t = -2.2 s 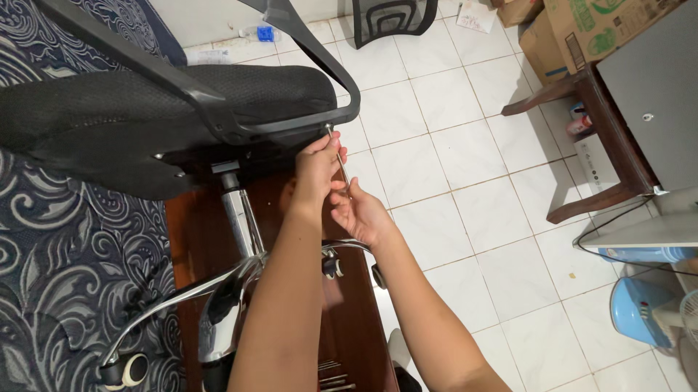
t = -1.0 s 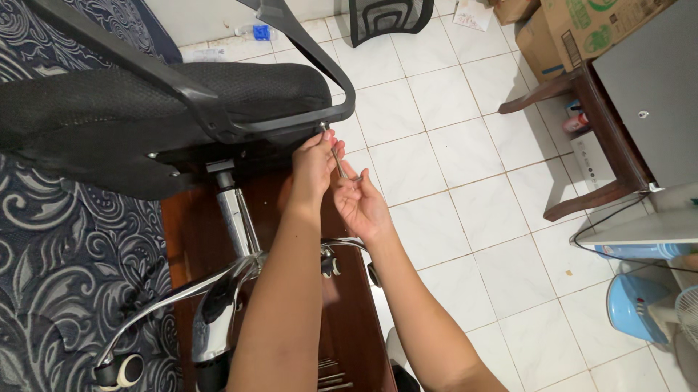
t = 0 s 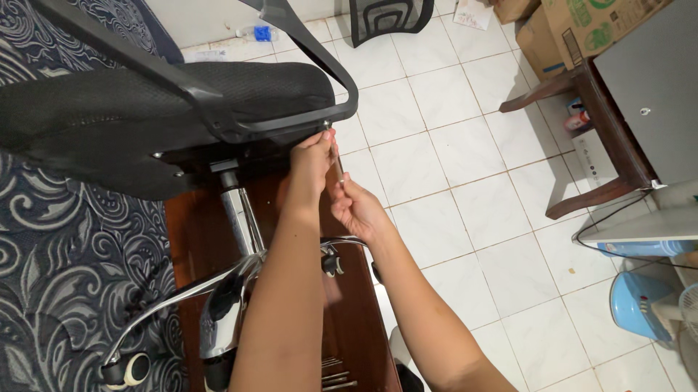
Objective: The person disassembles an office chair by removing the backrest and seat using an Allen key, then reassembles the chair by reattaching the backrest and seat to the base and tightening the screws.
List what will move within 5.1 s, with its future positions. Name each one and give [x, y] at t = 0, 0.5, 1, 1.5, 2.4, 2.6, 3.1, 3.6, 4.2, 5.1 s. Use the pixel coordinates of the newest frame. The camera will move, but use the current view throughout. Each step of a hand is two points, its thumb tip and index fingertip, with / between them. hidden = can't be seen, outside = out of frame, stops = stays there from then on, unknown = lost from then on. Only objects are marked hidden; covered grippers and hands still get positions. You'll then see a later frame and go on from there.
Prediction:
right hand: [347, 172]/[339, 183] [337, 180]/[350, 167] [339, 180]/[333, 188] [339, 184]/[344, 190] [334, 182]/[342, 176] [343, 176]/[329, 188] [354, 175]/[333, 188] [337, 179]/[341, 194] [331, 186]/[332, 191] [341, 185]/[347, 191]

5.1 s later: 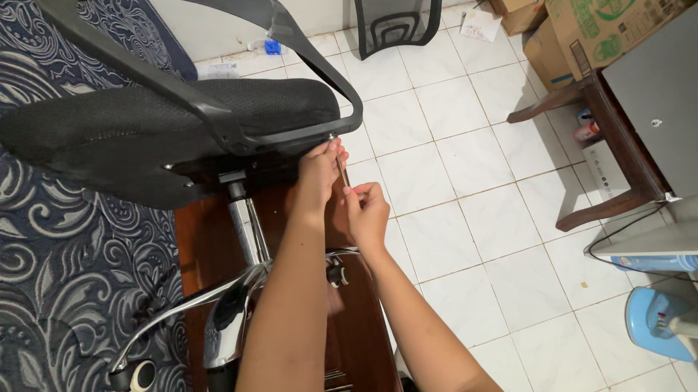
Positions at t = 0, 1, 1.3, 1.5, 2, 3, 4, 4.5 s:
long silver Allen key: [342, 171] [344, 170] [341, 168] [342, 169] [343, 169] [344, 165] [345, 163] [373, 182]
left hand: [333, 143]/[341, 142] [340, 138]/[341, 139] [334, 138]/[339, 139] [332, 136]/[339, 137] [333, 135]/[339, 136] [339, 133]/[342, 134] [325, 132]/[328, 136] [316, 132]/[324, 133]
right hand: [348, 190]/[354, 196] [345, 191]/[348, 194] [349, 184]/[347, 190] [353, 179]/[346, 194] [339, 189]/[350, 188] [350, 186]/[344, 188] [355, 174]/[353, 191] [392, 193]/[390, 212]

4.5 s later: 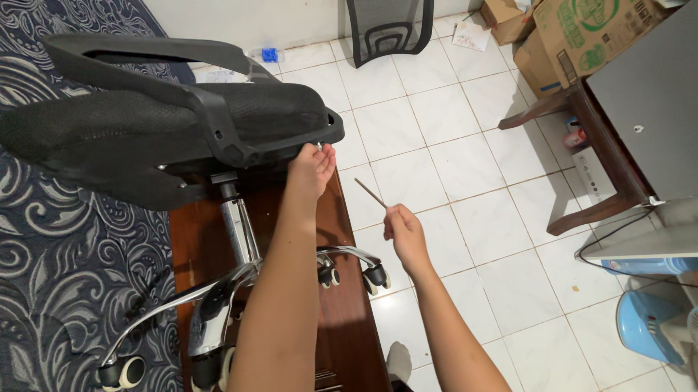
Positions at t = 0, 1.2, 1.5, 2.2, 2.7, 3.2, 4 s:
long silver Allen key: [373, 195] [374, 197] [364, 224] outside outside outside [262, 335]
silver screw: [320, 146] [313, 151] [266, 195] hidden hidden outside [205, 323]
left hand: [317, 145]/[324, 146] [317, 160]/[324, 156] [271, 187]/[283, 177] outside outside outside [215, 319]/[213, 316]
right hand: [392, 207]/[390, 225] [393, 207]/[391, 224] [392, 236]/[390, 257] outside outside outside [276, 345]/[275, 357]

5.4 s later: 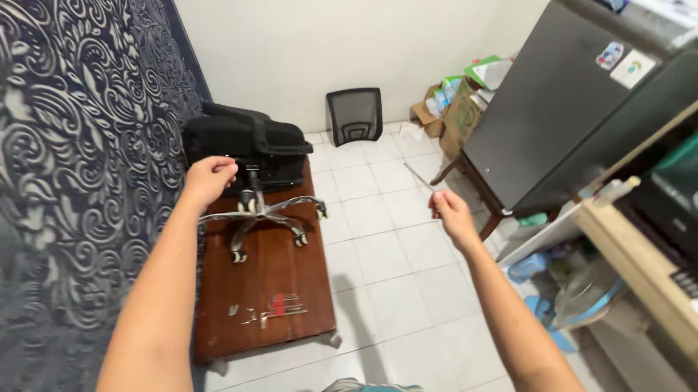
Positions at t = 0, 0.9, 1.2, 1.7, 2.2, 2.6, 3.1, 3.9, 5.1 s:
long silver Allen key: [421, 179] [422, 46] [405, 32] [335, 2] [258, 48] [228, 71] [218, 17] outside outside
black plastic loop armrest: [260, 128] [260, 128] [277, 89] [264, 95] [267, 113] [271, 117] [280, 85] [276, 68] [216, 72]
left hand: [235, 167]/[235, 163] [278, 77]/[271, 77] [275, 73]/[255, 72] [269, 77]/[247, 81] [271, 91]/[260, 100] [288, 79]/[279, 84] [309, 23]/[303, 22] outside [270, 19]/[266, 16]
right hand: [437, 193]/[431, 205] [438, 47]/[434, 58] [421, 30]/[419, 40] [349, 7]/[350, 14] [270, 45]/[273, 49] [250, 82]/[238, 75] [249, 31]/[236, 31] [268, 12]/outside [215, 12]/outside

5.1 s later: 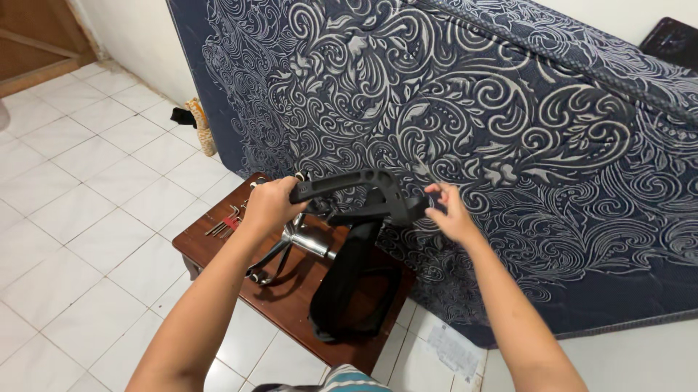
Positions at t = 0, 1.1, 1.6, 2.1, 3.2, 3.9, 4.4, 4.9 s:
long silver Allen key: [429, 176] [386, 181] [375, 183] [380, 190] [388, 190] [376, 204] [369, 188] [373, 190]
black plastic loop armrest: [354, 198] [340, 184] [328, 187] [345, 191] [352, 194] [350, 196] [344, 192] [350, 187]
left hand: [305, 199]/[296, 187] [303, 180]/[288, 168] [338, 188]/[317, 170] [365, 192]/[364, 161] [364, 189]/[360, 160] [355, 196]/[356, 165] stops
right hand: [427, 213]/[434, 191] [384, 190]/[397, 198] [368, 194]/[382, 195] [384, 195]/[396, 202] [401, 192]/[402, 207] [382, 215]/[396, 223] [371, 200]/[383, 205] [374, 191]/[376, 207]

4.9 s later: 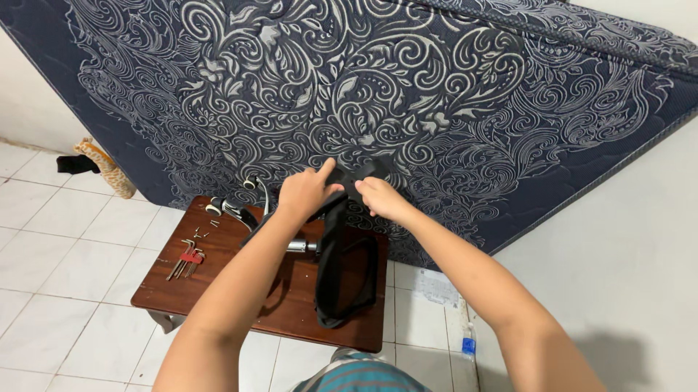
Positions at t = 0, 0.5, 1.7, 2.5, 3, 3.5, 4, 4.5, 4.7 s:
long silver Allen key: [354, 182] [360, 181] [401, 155] [364, 162] [352, 175] [298, 197] [283, 165] hidden hidden
black plastic loop armrest: [333, 185] [338, 187] [334, 196] [320, 197] [315, 204] [302, 197] [292, 201] [291, 204] [297, 197]
left hand: [341, 188]/[330, 158] [348, 189]/[338, 160] [355, 195]/[339, 163] [288, 216]/[271, 206] [283, 214]/[270, 206] [282, 198]/[268, 189] [283, 195]/[275, 171] [276, 194]/[266, 173] [275, 193]/[267, 172]
right hand: [357, 183]/[362, 197] [364, 182]/[369, 193] [384, 202]/[398, 173] [359, 199]/[368, 182] [369, 189]/[371, 185] [316, 205]/[331, 211] [283, 171]/[299, 176] [270, 175]/[284, 175] [262, 181]/[273, 176]

